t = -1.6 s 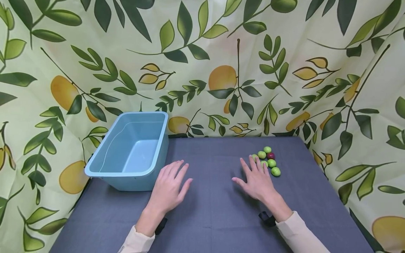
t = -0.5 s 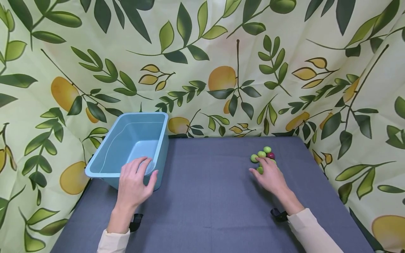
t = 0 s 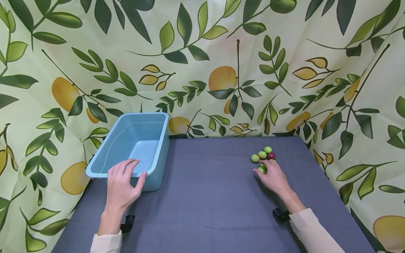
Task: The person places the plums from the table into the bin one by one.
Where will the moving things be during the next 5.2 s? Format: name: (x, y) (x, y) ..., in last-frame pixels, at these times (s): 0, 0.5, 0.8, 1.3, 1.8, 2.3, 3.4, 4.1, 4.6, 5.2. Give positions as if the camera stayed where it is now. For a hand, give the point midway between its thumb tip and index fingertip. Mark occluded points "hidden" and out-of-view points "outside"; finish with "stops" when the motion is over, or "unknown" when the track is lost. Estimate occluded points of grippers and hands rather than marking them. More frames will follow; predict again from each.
light blue plastic bin: (132, 150) (132, 150) (132, 151) (133, 150) (137, 150) (144, 150) (156, 148) (162, 149) (166, 148) (172, 149)
green plum: (261, 170) (261, 172) (261, 173) (262, 174) (260, 173) (259, 173) (256, 168) (250, 162) (246, 157) (238, 150)
left hand: (142, 169) (136, 174) (133, 178) (135, 179) (143, 179) (151, 178) (164, 177) (173, 177) (177, 176) (184, 176)
right hand: (260, 167) (261, 171) (262, 174) (262, 175) (261, 174) (260, 173) (257, 168) (251, 162) (246, 157) (238, 150)

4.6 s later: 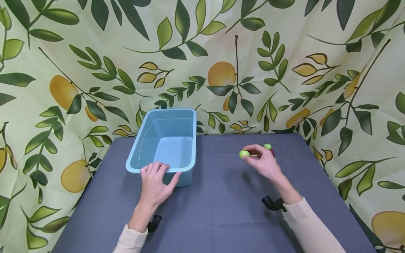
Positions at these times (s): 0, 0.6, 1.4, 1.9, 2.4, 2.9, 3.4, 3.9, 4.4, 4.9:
light blue plastic bin: (165, 146) (171, 146) stops
green plum: (244, 155) (236, 148) (225, 142) (216, 141) (206, 138) (195, 142) stops
left hand: (176, 174) (182, 174) (185, 173) (184, 173) (181, 174) stops
right hand: (245, 154) (237, 147) (226, 142) (217, 140) (206, 137) (195, 141) (197, 142) (209, 143) (223, 144) (236, 147)

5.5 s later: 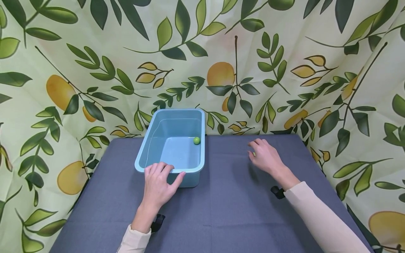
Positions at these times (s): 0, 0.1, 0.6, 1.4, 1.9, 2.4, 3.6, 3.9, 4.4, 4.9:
green plum: (263, 162) (263, 162) (263, 162) (263, 162) (259, 165) (256, 168) (246, 164) (243, 160) (238, 154) (230, 147)
right hand: (252, 150) (254, 150) (260, 155) (263, 164) (261, 165) (255, 169) (245, 164) (242, 159) (236, 152) (229, 147)

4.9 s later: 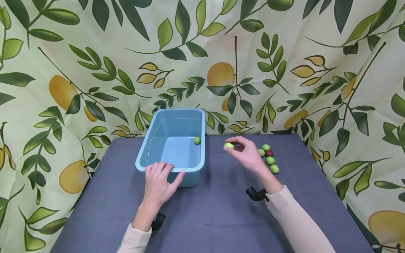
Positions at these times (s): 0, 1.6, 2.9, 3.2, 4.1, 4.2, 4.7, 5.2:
green plum: (229, 146) (205, 139) hidden hidden hidden hidden hidden hidden
right hand: (229, 146) (202, 139) (200, 146) (204, 146) (228, 147) (231, 147) (242, 145) (249, 149)

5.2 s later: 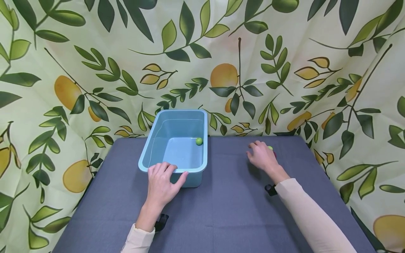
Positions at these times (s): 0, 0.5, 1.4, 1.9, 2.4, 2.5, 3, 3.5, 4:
green plum: hidden hidden (252, 161) (250, 162) (247, 162) (246, 162) (241, 162) (236, 159) (231, 155)
right hand: (251, 150) (253, 155) (252, 161) (249, 161) (246, 162) (246, 162) (241, 161) (236, 159) (229, 155)

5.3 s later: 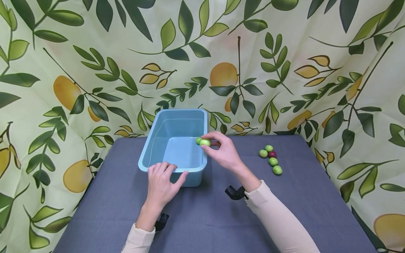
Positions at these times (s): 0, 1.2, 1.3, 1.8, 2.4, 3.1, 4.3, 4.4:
green plum: (205, 143) (172, 147) (172, 147) (172, 147) hidden hidden hidden hidden
right hand: (203, 143) (200, 144) (201, 144) (209, 144) (219, 148) (234, 154) (265, 157) (268, 158)

